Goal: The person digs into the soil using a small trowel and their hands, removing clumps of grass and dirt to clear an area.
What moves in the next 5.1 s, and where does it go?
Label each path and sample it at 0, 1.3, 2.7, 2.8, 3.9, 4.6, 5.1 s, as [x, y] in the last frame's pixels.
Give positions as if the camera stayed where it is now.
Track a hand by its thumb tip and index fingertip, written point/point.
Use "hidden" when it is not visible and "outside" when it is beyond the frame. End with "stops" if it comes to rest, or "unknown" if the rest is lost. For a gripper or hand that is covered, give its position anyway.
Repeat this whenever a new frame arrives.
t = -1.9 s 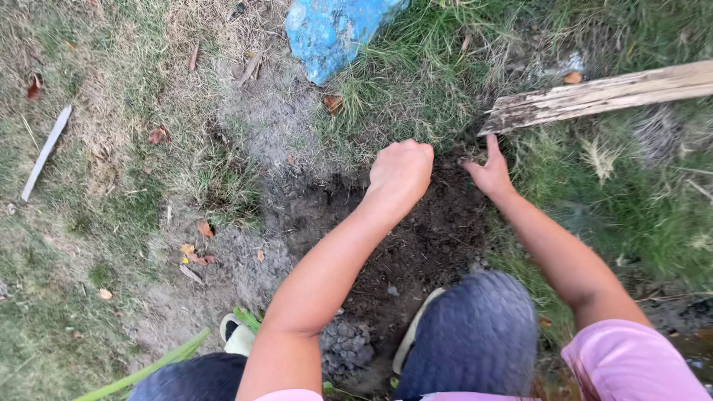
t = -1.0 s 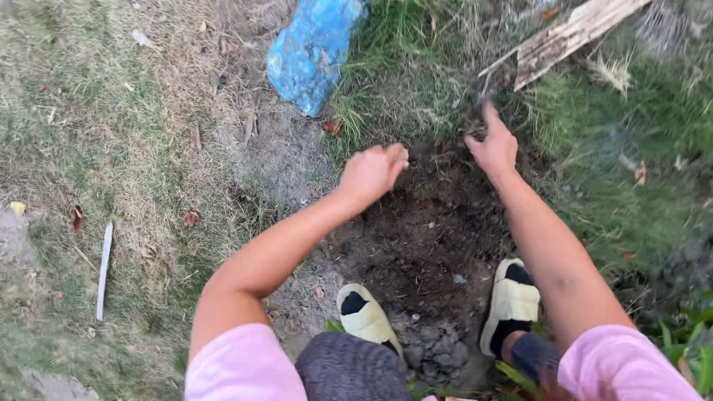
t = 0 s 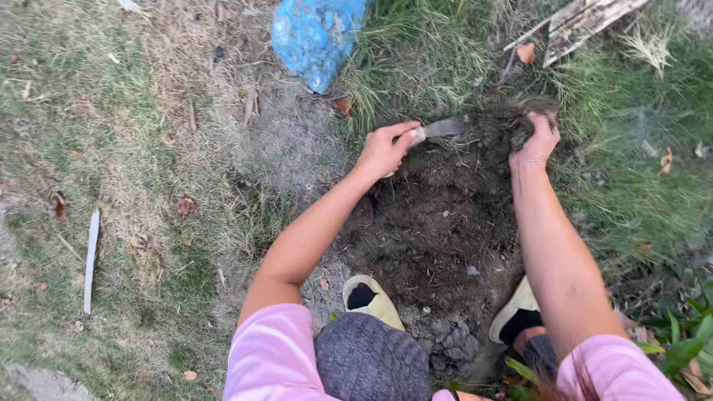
small trowel with pale handle: [428, 131] [461, 155] [486, 166] [478, 158] [463, 137] [455, 146] [451, 149]
left hand: [410, 133]/[415, 122] [453, 160]/[460, 144] [472, 178]/[477, 165] [461, 173]/[465, 156] [452, 161]/[447, 142] [444, 178]/[441, 150] [434, 178]/[434, 148]
right hand: [531, 118]/[533, 112] [512, 138]/[530, 132] [516, 161]/[543, 150] [521, 167]/[533, 158] [495, 206]/[515, 182] [535, 151]/[549, 121] [496, 208]/[498, 205]

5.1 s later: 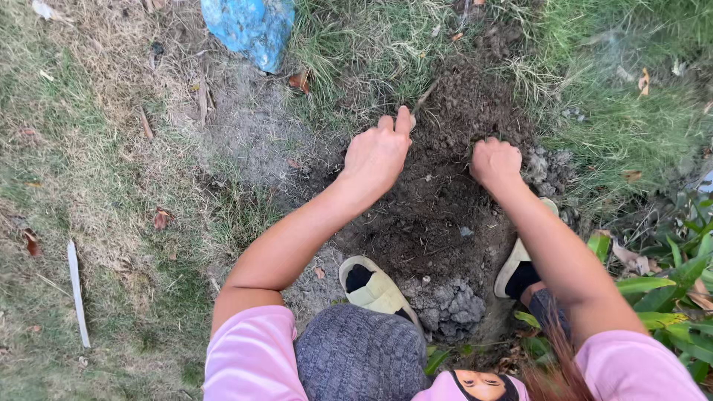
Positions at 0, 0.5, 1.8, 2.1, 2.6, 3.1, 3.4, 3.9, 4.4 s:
small trowel with pale handle: [418, 108] [418, 110] [396, 109] [357, 106] [303, 156] [227, 228] [268, 201] [259, 202] [264, 198]
left hand: [407, 143]/[400, 111] [406, 145]/[398, 111] [386, 132]/[379, 105] [341, 126]/[333, 102] [293, 173]/[288, 152] [216, 237]/[214, 222] [253, 206]/[258, 195] [247, 208]/[241, 194] [251, 206]/[248, 192]
right hand: [483, 159]/[485, 156] [462, 170]/[476, 167] [472, 106]/[480, 95] [482, 74]/[502, 62] [416, 125]/[416, 111] [355, 135]/[358, 117] [355, 126]/[359, 110] [353, 115]/[357, 112] [368, 108]/[370, 100]

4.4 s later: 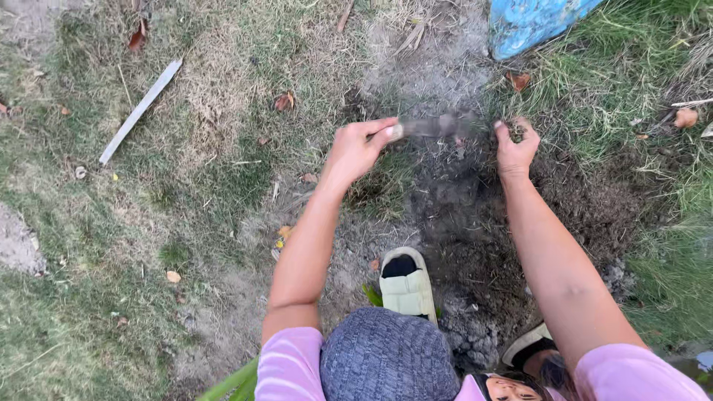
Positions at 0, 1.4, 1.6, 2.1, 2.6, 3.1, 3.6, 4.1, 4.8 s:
small trowel with pale handle: [410, 128] [364, 117] [340, 126] [320, 191] [332, 122] [379, 125] [414, 143] [429, 134] [444, 120]
large clump of green grass: [379, 180] [379, 180] [379, 180] [357, 157] [369, 41] [365, 66] stops
left hand: [395, 127]/[397, 112] [360, 126]/[350, 102] [325, 138]/[317, 114] [303, 195]/[307, 175] [329, 139]/[323, 120] [360, 140]/[360, 118] [396, 145]/[403, 137] [405, 133]/[411, 125] [421, 117]/[426, 110]
right hand: [499, 124]/[504, 120] [473, 109]/[475, 113] [500, 87]/[489, 104] [386, 192]/[364, 154] [414, 99]/[414, 60] [473, 131]/[478, 130] [480, 150]/[496, 126] [497, 133]/[502, 131] [500, 121]/[513, 108]

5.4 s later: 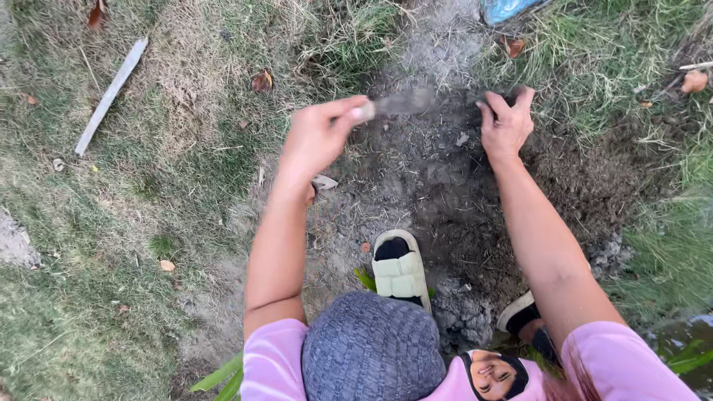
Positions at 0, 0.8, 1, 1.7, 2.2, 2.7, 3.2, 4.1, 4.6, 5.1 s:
small trowel with pale handle: [381, 107] [376, 104] [422, 97] [392, 93] [384, 94] [440, 119] [437, 104] [434, 97] [432, 78] [420, 76]
left hand: [359, 111]/[362, 97] [358, 110]/[362, 93] [413, 86]/[417, 76] [375, 95]/[376, 82] [372, 101]/[377, 81] [422, 126]/[427, 112] [419, 110]/[423, 97] [420, 97]/[426, 96] [418, 89]/[424, 69] [408, 76]/[415, 66]
right hand: [480, 106]/[488, 96] [519, 96]/[522, 89] [511, 97]/[523, 82] [480, 112]/[490, 106] [547, 127]/[553, 131] [482, 86]/[503, 74] [484, 88]/[498, 88] [489, 68]/[498, 39] [491, 51]/[503, 52] [508, 66]/[513, 66]

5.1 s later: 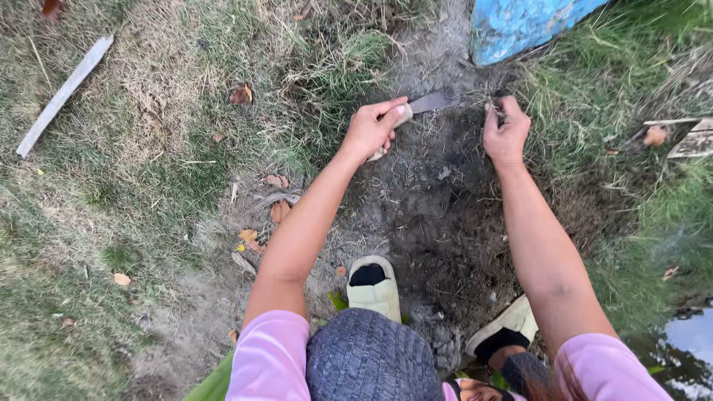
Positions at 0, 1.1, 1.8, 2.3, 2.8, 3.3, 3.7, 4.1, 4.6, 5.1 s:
small trowel with pale handle: [412, 108] hidden [406, 104] [390, 119] [381, 124] [400, 143] [417, 151] [409, 141] [439, 146] [433, 152]
orange-brown dry leaf: hidden hidden [514, 169] [475, 110] [494, 122] [511, 142] [525, 160] [577, 162] [666, 191] [666, 191]
left hand: [402, 107]/[408, 98] [400, 90]/[401, 91] [394, 118]/[387, 110] [388, 132]/[384, 114] [379, 133]/[377, 111] [381, 147]/[389, 134] [397, 152]/[405, 145] [382, 147]/[389, 129] [421, 149]/[427, 142] [419, 143]/[426, 142]
right hand: [491, 107]/[495, 107] [459, 85]/[464, 92] [477, 152]/[487, 158] [429, 113]/[437, 108] [455, 128]/[462, 133] [560, 135]/[562, 136] [472, 160]/[485, 148] [527, 164]/[532, 164] [488, 153]/[506, 139] [509, 137]/[511, 139]

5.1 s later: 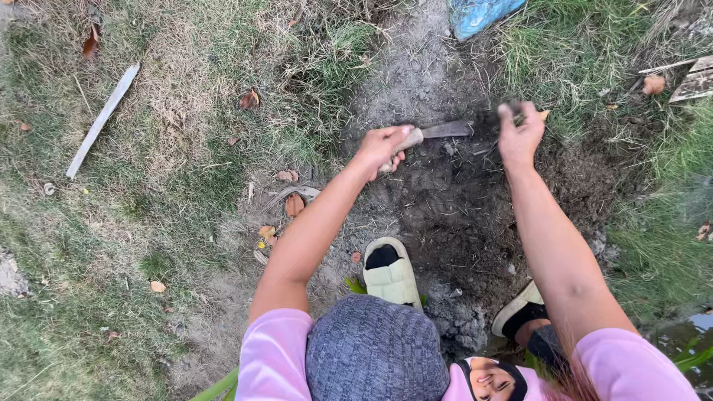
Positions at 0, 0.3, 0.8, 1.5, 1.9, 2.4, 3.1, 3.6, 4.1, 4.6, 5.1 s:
small trowel with pale handle: [423, 134] [412, 132] [427, 123] [420, 116] [423, 125] [410, 120] [427, 125] [456, 122] [437, 98] [413, 118] [433, 131]
orange-brown dry leaf: [543, 116] [543, 116] [543, 116] [543, 116] [543, 116] [543, 116] [543, 116] [543, 116] [543, 116] [553, 111] [564, 106]
left hand: [408, 127]/[416, 126] [395, 132]/[400, 119] [408, 117]/[415, 114] [419, 118]/[410, 115] [420, 130]/[411, 122] [390, 125]/[395, 111] [416, 121]/[421, 119] [457, 106]/[457, 96] [429, 92]/[430, 97] [411, 124]/[398, 121] [421, 139]/[419, 130]
right hand: [502, 107]/[505, 110] [570, 104]/[566, 108] [486, 133]/[490, 103] [563, 113]/[544, 130] [507, 119]/[530, 93] [484, 125]/[497, 121] [502, 151]/[514, 142] [521, 124]/[528, 105] [494, 119]/[516, 108] [540, 147]/[547, 141] [574, 114]/[577, 95]

